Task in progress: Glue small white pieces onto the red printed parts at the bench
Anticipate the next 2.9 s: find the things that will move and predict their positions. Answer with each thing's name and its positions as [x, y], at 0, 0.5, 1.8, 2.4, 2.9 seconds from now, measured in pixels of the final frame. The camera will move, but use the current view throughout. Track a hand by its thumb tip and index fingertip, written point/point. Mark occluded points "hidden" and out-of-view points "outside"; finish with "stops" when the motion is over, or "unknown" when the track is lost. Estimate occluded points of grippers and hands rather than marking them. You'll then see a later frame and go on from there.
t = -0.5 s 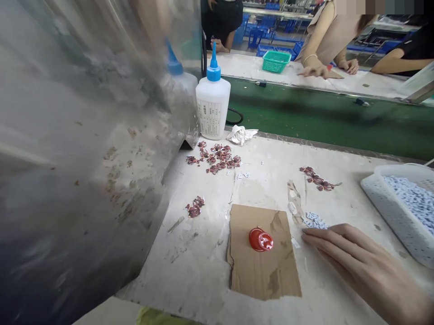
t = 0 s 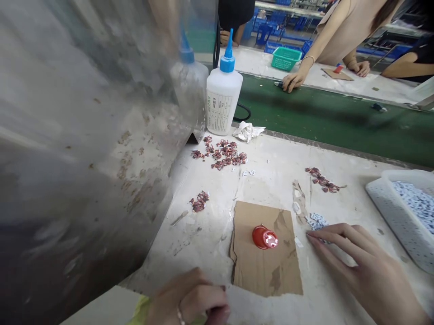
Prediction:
small dark red printed part: hidden [238, 289] [241, 276] stops
tiny white piece: hidden hidden [307, 245] [279, 242] [278, 240]
right hand: [316, 240]/[309, 237] [318, 241]/[310, 236] [320, 267]/[305, 250] [294, 254]/[282, 246] [294, 253]/[281, 243]

